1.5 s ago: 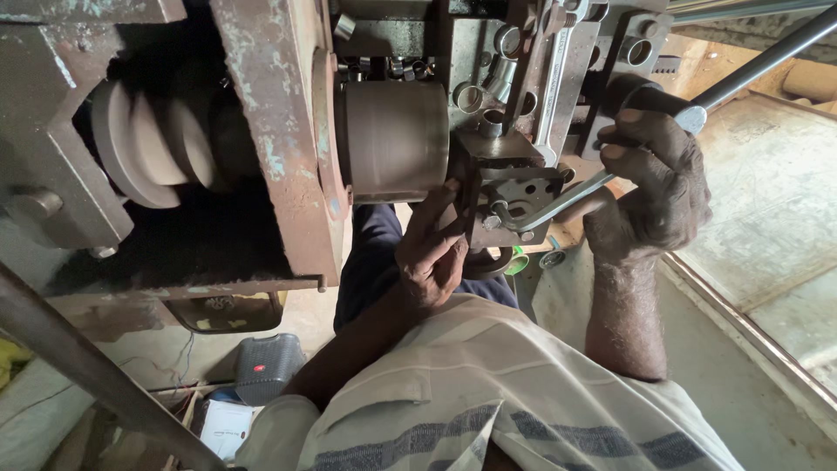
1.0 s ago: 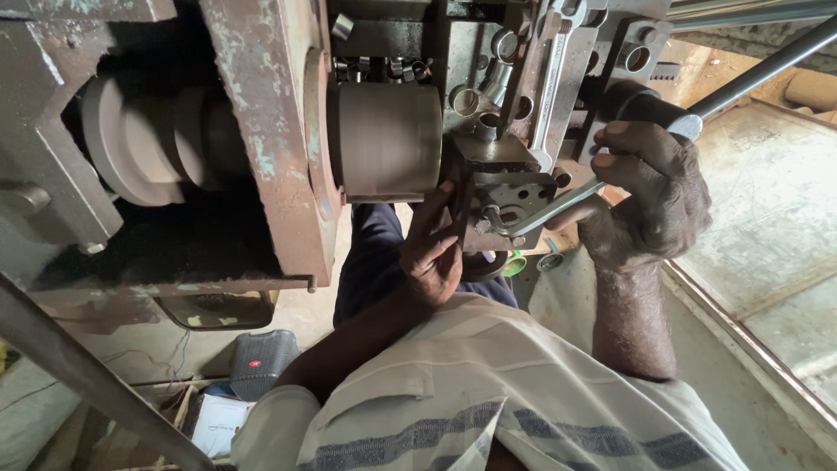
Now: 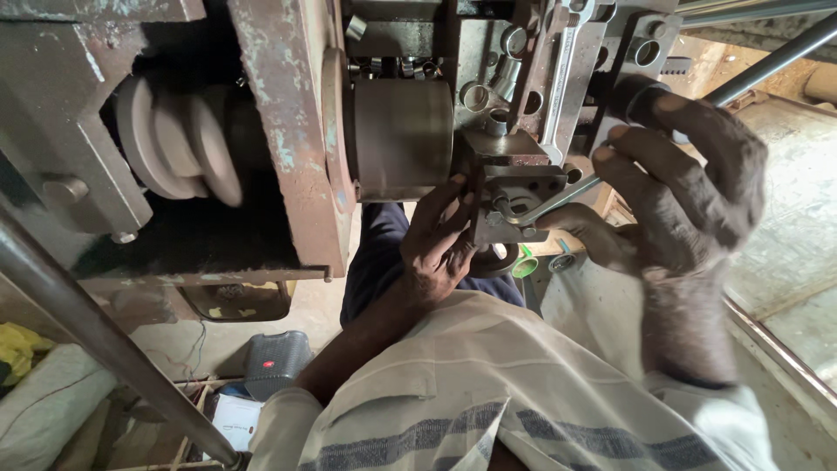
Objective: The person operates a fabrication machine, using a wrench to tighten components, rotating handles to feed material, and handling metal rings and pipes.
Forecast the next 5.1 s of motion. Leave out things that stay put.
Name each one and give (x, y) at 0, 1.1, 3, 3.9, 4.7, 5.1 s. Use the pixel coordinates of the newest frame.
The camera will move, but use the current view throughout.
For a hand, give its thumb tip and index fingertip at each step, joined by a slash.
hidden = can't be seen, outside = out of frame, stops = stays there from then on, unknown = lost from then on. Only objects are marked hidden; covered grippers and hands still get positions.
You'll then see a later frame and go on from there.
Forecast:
long steel hex key: (565, 196) (608, 194) hidden hidden hidden hidden
left hand: (482, 219)/(473, 194) (488, 212)/(486, 200) (478, 135)/(481, 122) (477, 142)/(471, 114) (462, 155)/(446, 120) (472, 156)/(458, 122)
right hand: (551, 222)/(608, 161) (639, 230)/(668, 245) (566, 45)/outside outside (522, 186)/(527, 185) (563, 48)/(591, 47)

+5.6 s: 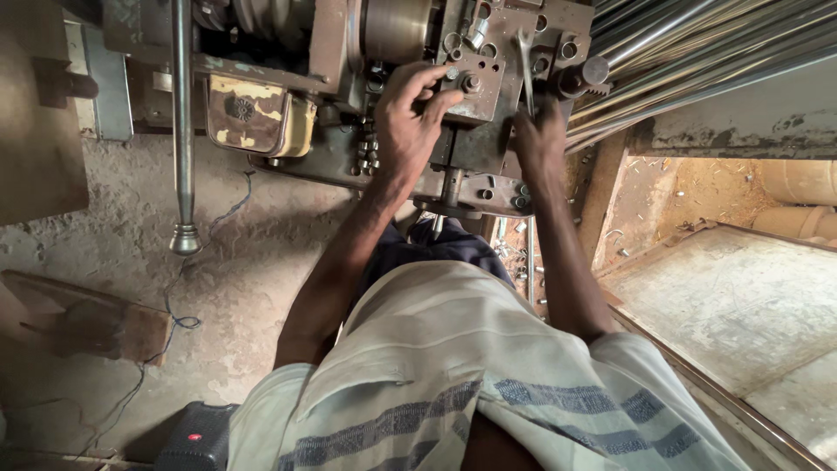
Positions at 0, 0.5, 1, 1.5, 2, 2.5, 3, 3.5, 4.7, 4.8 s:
silver open-ended wrench: (528, 89) (515, 158) (481, 160) (493, 162) (458, 144) (447, 148) hidden hidden (472, 150) (478, 155)
left hand: (460, 92)/(445, 71) (464, 90)/(470, 72) (478, 62)/(470, 39) (486, 66)/(485, 42) (426, 70)/(444, 85) (458, 86)/(457, 93) (486, 109)/(485, 105) (503, 58)/(489, 73) (508, 56)/(500, 55) (513, 60)/(507, 61)
right hand: (522, 117)/(529, 103) (531, 169)/(520, 171) (535, 144)/(526, 149) (542, 151)/(530, 149) (475, 163)/(467, 172) (451, 164)/(442, 173) (461, 178)/(454, 157) (441, 135)/(436, 111) (511, 136)/(491, 136) (513, 138)/(492, 140)

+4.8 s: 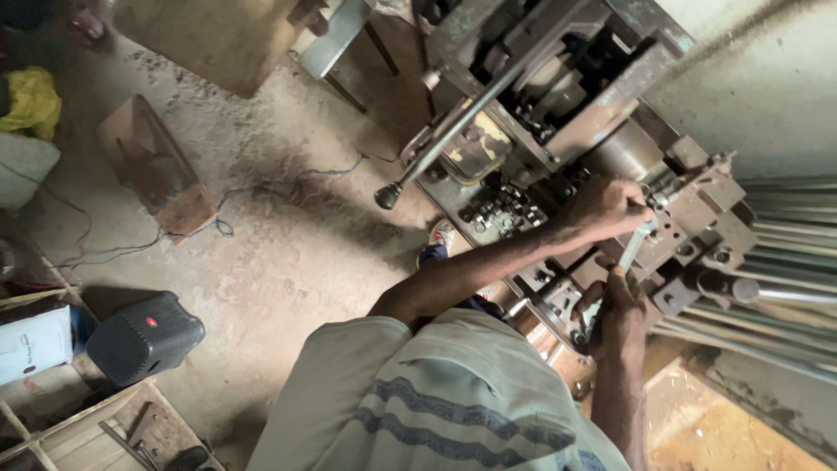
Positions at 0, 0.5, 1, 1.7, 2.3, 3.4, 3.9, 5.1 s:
silver open-ended wrench: (624, 266) (821, 247) (666, 225) (597, 197) (659, 158) (796, 241) (795, 225) (724, 236)
left hand: (649, 214)/(640, 210) (600, 229)/(603, 228) (616, 234)/(618, 225) (609, 243)/(622, 225) (591, 237)/(600, 223) (580, 234)/(579, 229) (582, 235)/(578, 231) (601, 267)/(597, 252)
right hand: (621, 268)/(599, 257) (617, 254)/(592, 261) (626, 247)/(613, 251) (597, 229)/(596, 247) (616, 215)/(602, 227) (607, 248)/(578, 256) (606, 239)/(579, 255) (559, 272)/(562, 275)

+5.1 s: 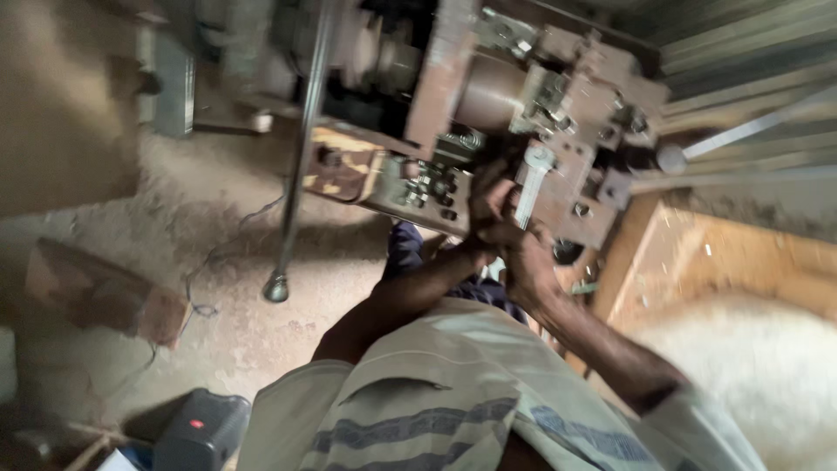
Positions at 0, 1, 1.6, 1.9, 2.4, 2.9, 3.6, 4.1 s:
silver open-ended wrench: (523, 209) hidden (579, 182) (566, 194) (543, 215) (521, 235) (521, 235) hidden
long steel lever with end knob: (307, 131) (307, 131) (305, 95) (304, 81) (301, 113) (326, 58) (359, 56) (345, 128)
steel feed handle with round hub: (752, 127) (752, 127) (733, 94) (727, 83) (719, 69) (718, 104) (718, 152) (672, 179)
lathe slide with square tool post: (549, 164) (549, 164) (549, 164) (549, 164) (549, 164) (549, 164) (540, 134) (542, 127)
left hand: (531, 204)/(523, 189) (465, 201)/(462, 177) unknown
right hand: (492, 234)/(496, 235) (598, 185)/(581, 185) (544, 183)/(534, 176) (638, 180)/(648, 174) (757, 39)/(752, 14) (703, 92)/(715, 68) (680, 155)/(714, 154) (652, 177)/(689, 189)

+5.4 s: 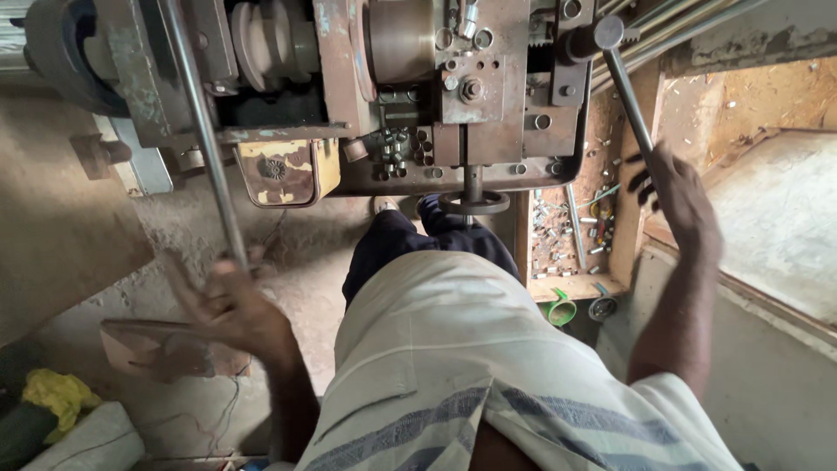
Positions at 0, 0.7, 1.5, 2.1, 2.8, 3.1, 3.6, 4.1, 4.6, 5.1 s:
long steel lever with end knob: (199, 118) (177, 138) (156, 146) (118, 167) (116, 163) (122, 172) (115, 174) (109, 182) (105, 188) (103, 196)
steel feed handle with round hub: (637, 124) (636, 140) (650, 138) stops
round metal handwheel: (473, 203) (473, 203) (483, 196) (482, 195) (479, 197) (481, 196) (480, 191) (470, 171) stops
lathe slide with square tool post: (471, 90) (480, 103) (484, 99) (480, 113) (484, 119) (484, 117) (482, 114) (474, 106) stops
left hand: (235, 261)/(172, 252) (112, 314)/(111, 293) (67, 340)/(72, 310) (14, 364)/(32, 336) (11, 359)/(53, 339) (20, 363)/(45, 336) (23, 364)/(23, 343) (23, 367)/(35, 347) (32, 378)/(25, 355) (40, 377)/(34, 356)
right hand: (666, 146)/(642, 166) (689, 193)/(632, 192) (470, 223)/(469, 212) (431, 223)/(440, 236) (466, 219)/(463, 216) (515, 231)/(504, 236) (461, 235)/(457, 242) (519, 206)/(489, 215) (537, 205)/(501, 220) (543, 199)/(508, 227)

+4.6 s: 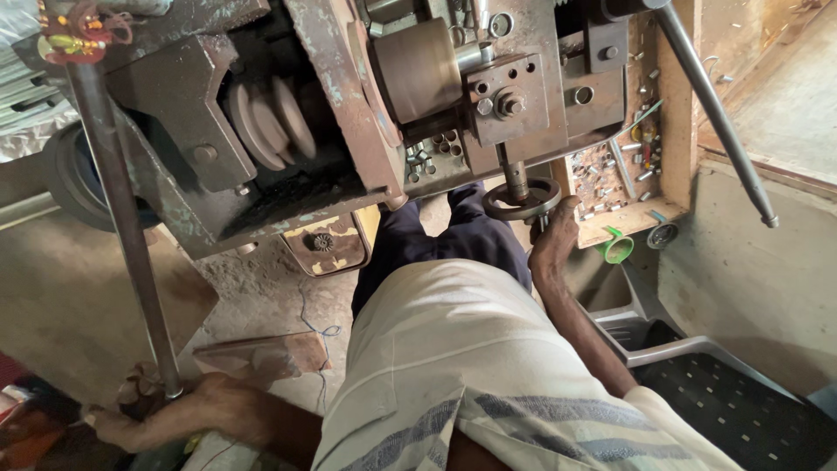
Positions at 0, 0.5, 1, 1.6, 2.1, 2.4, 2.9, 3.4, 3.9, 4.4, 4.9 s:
left hand: (102, 423)/(90, 396) (110, 425)/(99, 398) (110, 426)/(109, 398) (95, 427)/(107, 400) (95, 428)/(96, 402) (90, 422)/(79, 390) (115, 426)/(102, 399) (80, 431)/(73, 406) (93, 425)/(73, 408) (90, 422)/(83, 400) (94, 426)/(75, 408)
right hand: (579, 200)/(536, 211) (585, 191)/(544, 217) (590, 187)/(555, 217) (590, 183)/(561, 215) (549, 198)/(533, 225) (521, 208)/(519, 212) (518, 206)/(521, 205) (537, 227)/(526, 224) (559, 211)/(531, 226) (586, 200)/(558, 230) (583, 192)/(558, 224)

